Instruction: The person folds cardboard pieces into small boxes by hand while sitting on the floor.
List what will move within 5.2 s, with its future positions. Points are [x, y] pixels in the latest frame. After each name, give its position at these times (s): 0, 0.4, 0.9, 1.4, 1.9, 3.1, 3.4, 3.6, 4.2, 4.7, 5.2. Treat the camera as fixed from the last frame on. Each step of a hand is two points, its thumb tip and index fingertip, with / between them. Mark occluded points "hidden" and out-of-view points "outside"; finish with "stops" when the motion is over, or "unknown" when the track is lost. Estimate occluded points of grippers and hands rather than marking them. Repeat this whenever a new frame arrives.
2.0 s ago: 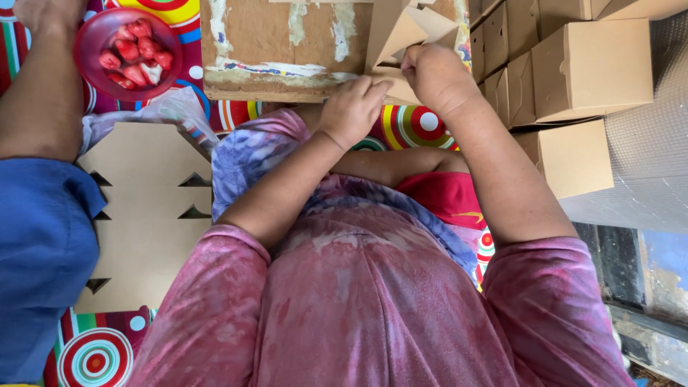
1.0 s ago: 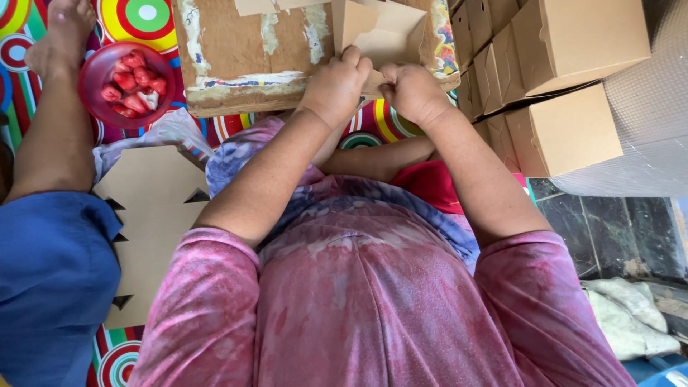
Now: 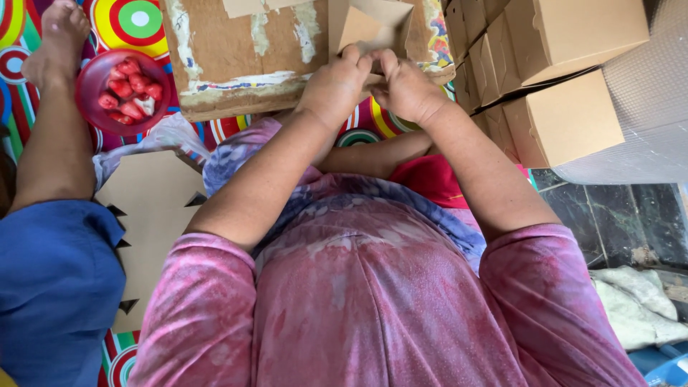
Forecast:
partly folded brown cardboard box: [371, 32] [366, 33] [376, 42] [376, 23] [383, 12] [378, 12] [380, 15] [381, 18] [371, 11] [377, 13] [375, 15]
left hand: [358, 78]/[362, 62] [348, 87]/[354, 81] [367, 96]/[373, 59] [311, 57]/[303, 19] [348, 62]/[343, 36] [352, 44]/[344, 49] [350, 31]/[347, 51] [362, 48]/[353, 53] [346, 36]/[344, 49] [349, 44]/[344, 58] [345, 55]/[347, 63]
right hand: [379, 91]/[372, 58] [395, 85]/[384, 53] [412, 80]/[430, 47] [391, 98]/[392, 78] [403, 72]/[397, 58] [405, 50]/[399, 36] [406, 52]/[403, 50] [410, 55]/[404, 45] [399, 48]/[387, 38] [402, 50]/[396, 37] [389, 59]/[389, 53]

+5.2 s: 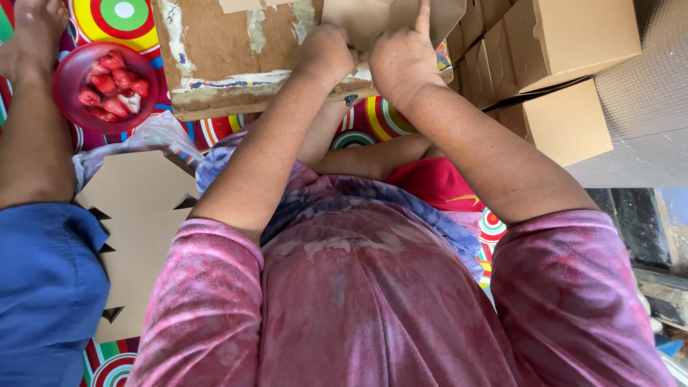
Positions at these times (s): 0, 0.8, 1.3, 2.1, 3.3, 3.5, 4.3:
partly folded brown cardboard box: [382, 18] [384, 23] [378, 22] [378, 24] [389, 22] [385, 24] [393, 29]
left hand: [349, 57]/[351, 65] [356, 51]/[352, 63] [352, 54]/[353, 68] [351, 58]/[352, 69] [350, 50]/[348, 66] [354, 57]/[358, 73] [355, 67]/[362, 75]
right hand: [393, 62]/[392, 57] [413, 63]/[411, 61] [401, 60]/[386, 54] [403, 47]/[399, 52] [408, 54]/[375, 51] [401, 64]/[377, 57] [400, 64]/[391, 66]

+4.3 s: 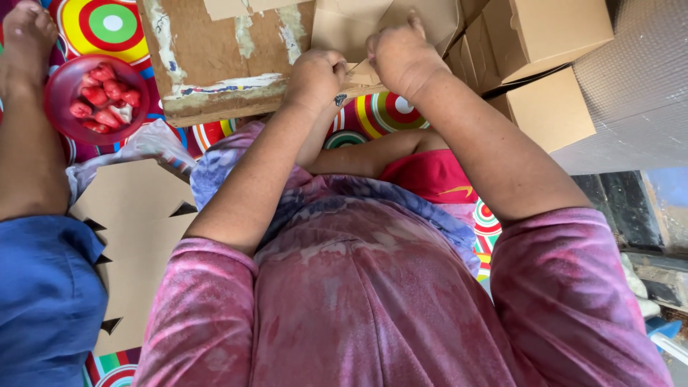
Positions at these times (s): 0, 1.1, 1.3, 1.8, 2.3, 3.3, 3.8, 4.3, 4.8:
partly folded brown cardboard box: [376, 26] [379, 28] [382, 28] [373, 32] [369, 34] [364, 36] stops
left hand: [341, 63]/[348, 72] [344, 60]/[348, 73] [338, 78]/[346, 49] [324, 52]/[321, 60] [319, 52]/[316, 59] [326, 61]/[313, 67] [321, 58]/[310, 63] [331, 68]/[317, 64] [326, 80]/[333, 57]
right hand: [385, 59]/[377, 62] [365, 67]/[369, 44] [369, 59]/[372, 70] [364, 59]/[364, 68] [360, 61]/[365, 79] [356, 70]/[361, 76] [351, 69]/[360, 80] [349, 75]/[360, 81] [352, 92]/[350, 75]

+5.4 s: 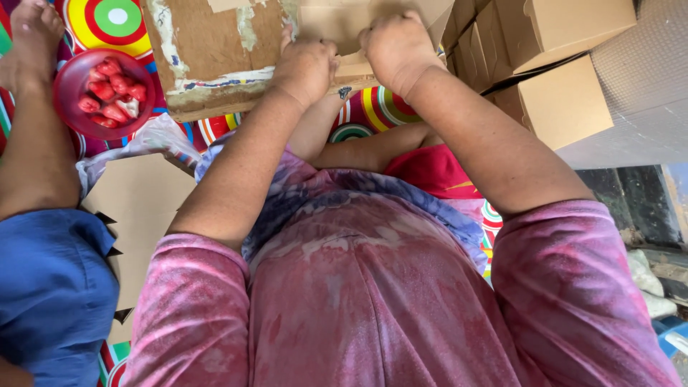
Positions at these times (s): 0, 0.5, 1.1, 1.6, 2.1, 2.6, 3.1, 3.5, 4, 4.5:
partly folded brown cardboard box: [363, 24] [359, 21] [365, 13] [364, 13] [362, 10] [359, 6] [368, 8] [376, 3] [379, 8] [380, 17]
left hand: [332, 62]/[330, 78] [339, 64]/[332, 71] [317, 62]/[316, 65] [322, 76]/[331, 77] [319, 71]/[326, 64] [339, 51]/[344, 56] [310, 75]/[328, 71] [307, 54]/[316, 46] [316, 72]/[338, 54] [323, 65]/[311, 77]
right hand: [387, 55]/[374, 45] [388, 60]/[369, 59] [378, 56]/[362, 38] [365, 63]/[351, 45] [368, 56]/[369, 50] [360, 43]/[366, 47] [360, 60]/[358, 35] [365, 56]/[376, 51] [376, 66]/[373, 61] [370, 71]/[362, 64]

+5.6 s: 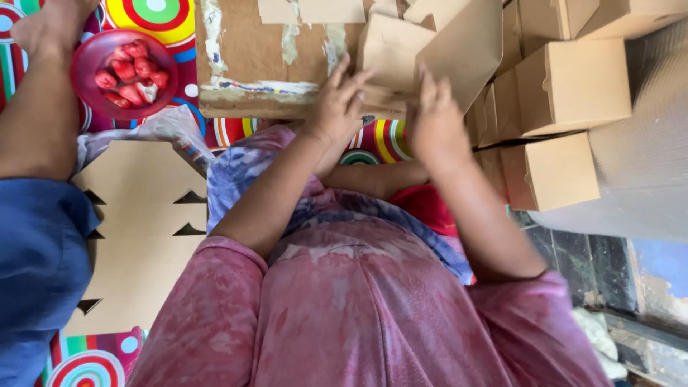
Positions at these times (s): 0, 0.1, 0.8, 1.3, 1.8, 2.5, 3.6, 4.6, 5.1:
partly folded brown cardboard box: [419, 56] [422, 63] [412, 55] [402, 52] [413, 58] [389, 52] [360, 69] [371, 53] [366, 73]
left hand: [361, 90]/[374, 69] [362, 99]/[376, 86] [398, 98]/[396, 108] [405, 103]/[392, 102] [339, 42]/[317, 6] [398, 125]/[398, 89] [401, 84]/[376, 75] [391, 80]/[391, 83] [402, 68]/[399, 62]
right hand: [412, 107]/[423, 65] [400, 125]/[419, 87] [420, 120]/[428, 106] [417, 113]/[429, 97] [459, 110]/[473, 92] [419, 92]/[423, 77] [393, 85]/[404, 86] [420, 59]/[423, 66] [394, 95]/[400, 96]

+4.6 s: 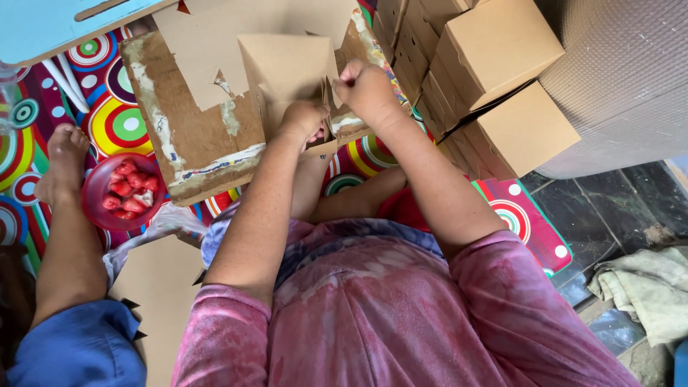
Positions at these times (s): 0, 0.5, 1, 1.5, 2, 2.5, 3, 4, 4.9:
partly folded brown cardboard box: [295, 97] [301, 113] [296, 125] [309, 112] [299, 117] [302, 116] [303, 114] [296, 99] [290, 106]
left hand: [325, 110]/[329, 111] [329, 96]/[326, 92] [287, 155]/[239, 119] [270, 124]/[258, 104] [248, 126]/[250, 108] [262, 132]/[251, 109] [275, 136]/[263, 118] [305, 150]/[260, 121] [300, 135]/[248, 104]
right hand: [339, 83]/[343, 88] [336, 120]/[342, 118] [320, 111]/[334, 100] [332, 108]/[343, 115] [335, 110]/[347, 117] [341, 107]/[354, 116] [326, 114]/[340, 121] [298, 123]/[305, 111] [342, 120]/[331, 109]

